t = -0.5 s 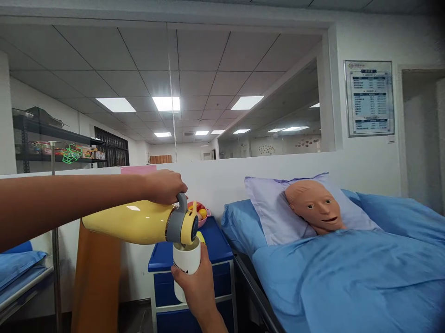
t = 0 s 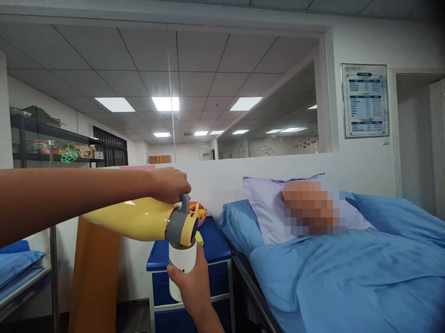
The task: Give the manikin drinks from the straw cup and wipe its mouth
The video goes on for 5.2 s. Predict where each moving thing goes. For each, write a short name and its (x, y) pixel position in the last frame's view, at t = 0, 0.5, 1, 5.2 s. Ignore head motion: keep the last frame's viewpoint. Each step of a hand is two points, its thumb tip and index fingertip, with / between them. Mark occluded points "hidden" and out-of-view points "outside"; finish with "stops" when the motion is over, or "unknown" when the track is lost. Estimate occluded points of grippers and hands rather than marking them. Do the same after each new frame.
yellow thermos jug: (139, 219) (138, 210) (139, 212) (171, 221)
left hand: (186, 198)/(177, 198) (182, 191)/(175, 192) (184, 192)/(177, 193) (197, 243)/(197, 237)

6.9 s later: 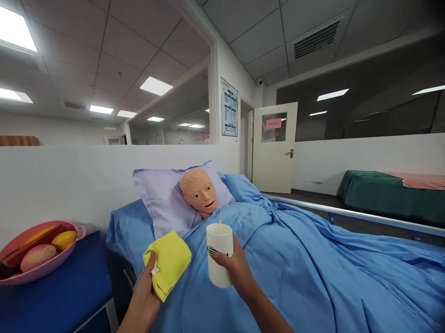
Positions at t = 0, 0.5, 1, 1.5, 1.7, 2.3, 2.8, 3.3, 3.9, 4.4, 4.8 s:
white cup with straw: (220, 254) (227, 233) (222, 231) (224, 232) (226, 232) (222, 234) stops
yellow cloth: (168, 262) (188, 240) (193, 229) (192, 230) (195, 233) stops
left hand: (161, 254)/(165, 250) (181, 234)/(184, 231) (180, 226)/(188, 217) (184, 228)/(190, 222) (185, 229)/(190, 221) (190, 231)/(192, 225) (191, 230)/(194, 225) stops
right hand: (212, 253)/(214, 237) (221, 229)/(222, 220) (216, 230)/(216, 219) (220, 229)/(218, 219) (221, 228)/(218, 218) (217, 233)/(215, 222) (219, 229)/(217, 219) (218, 231)/(215, 222) stops

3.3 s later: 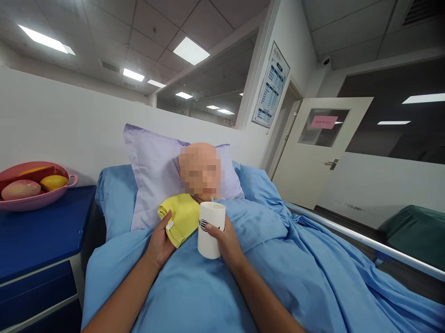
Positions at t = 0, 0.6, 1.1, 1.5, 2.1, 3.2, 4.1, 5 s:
white cup with straw: (211, 229) (211, 230) (210, 231) (210, 231) (209, 231) (227, 226) stops
yellow cloth: (179, 218) (179, 218) (179, 218) (179, 218) (177, 219) (206, 198) (212, 188) (213, 190)
left hand: (175, 212)/(184, 207) (175, 212)/(184, 207) (175, 212)/(185, 207) (174, 212)/(184, 207) (175, 215)/(184, 210) (211, 213)/(220, 202) (220, 202)/(230, 193) (218, 197)/(230, 188)
right hand: (204, 224)/(207, 212) (204, 226)/(206, 214) (202, 225)/(206, 214) (203, 225)/(206, 213) (202, 226)/(206, 212) (223, 215)/(231, 207) stops

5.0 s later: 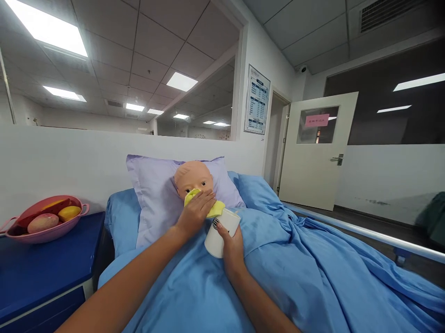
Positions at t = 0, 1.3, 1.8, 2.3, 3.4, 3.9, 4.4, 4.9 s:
white cup with straw: (222, 232) (207, 242) (210, 240) (210, 239) (210, 238) (210, 238) (210, 239) (221, 234)
yellow cloth: (204, 203) (176, 246) (178, 250) (178, 250) (178, 251) (179, 251) (178, 250) (194, 198)
left hand: (209, 208)/(218, 199) (167, 238)/(178, 234) (166, 242)/(180, 237) (167, 243)/(180, 236) (168, 243)/(179, 237) (168, 243)/(179, 239) (170, 242)/(179, 238) (192, 207)/(195, 192)
right hand: (217, 222)/(223, 216) (199, 239)/(204, 224) (202, 232)/(206, 223) (205, 227)/(207, 222) (205, 228)/(207, 224) (204, 228)/(207, 224) (205, 230)/(210, 221) (214, 225)/(223, 218)

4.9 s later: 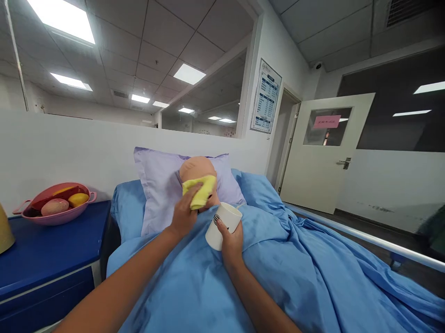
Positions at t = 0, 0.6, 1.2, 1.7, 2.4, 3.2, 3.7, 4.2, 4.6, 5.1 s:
white cup with straw: (222, 227) (225, 225) (224, 225) (223, 226) (223, 224) (210, 232) (206, 235) stops
yellow cloth: (200, 191) (203, 207) (204, 196) (201, 206) (203, 200) (180, 224) (179, 230) stops
left hand: (197, 200)/(200, 186) (209, 219)/(216, 211) (215, 208)/(221, 200) (206, 217)/(214, 209) (211, 214)/(217, 205) (178, 214)/(177, 211) (179, 222)/(177, 217) stops
right hand: (217, 218)/(225, 213) (221, 215)/(228, 211) (220, 215)/(226, 211) (219, 216)/(225, 210) (222, 214)/(226, 211) (203, 226)/(209, 215) (199, 229)/(204, 217) stops

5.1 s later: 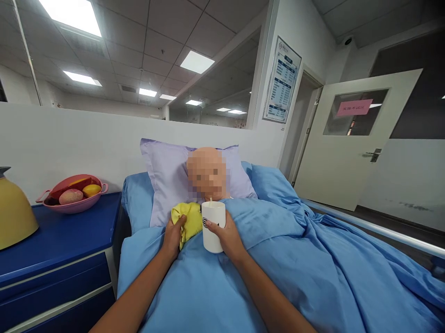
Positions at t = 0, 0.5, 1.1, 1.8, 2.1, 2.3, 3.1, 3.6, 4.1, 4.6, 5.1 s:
white cup with straw: (213, 227) (215, 225) (215, 223) (220, 221) (225, 220) (230, 218) (226, 219) (228, 219) (226, 221) (218, 225) (166, 222)
yellow cloth: (186, 222) (187, 222) (187, 222) (188, 221) (198, 175) (218, 182) (200, 184) (210, 189) (204, 200) (145, 228) (48, 255)
left hand: (187, 214)/(185, 210) (187, 214)/(185, 211) (187, 214)/(185, 211) (186, 215)/(185, 212) (200, 184)/(196, 172) (225, 193)/(232, 184) (193, 187)/(192, 176) (217, 202)/(225, 193) (210, 211)/(218, 204) (140, 219)/(141, 214) (41, 243)/(54, 239)
right hand: (206, 221)/(211, 210) (209, 216)/(213, 210) (211, 215)/(214, 208) (215, 213)/(221, 207) (224, 210)/(227, 206) (229, 209)/(234, 204) (225, 210)/(229, 206) (228, 210)/(231, 204) (223, 211)/(229, 206) (212, 221)/(221, 210) (156, 218)/(173, 208)

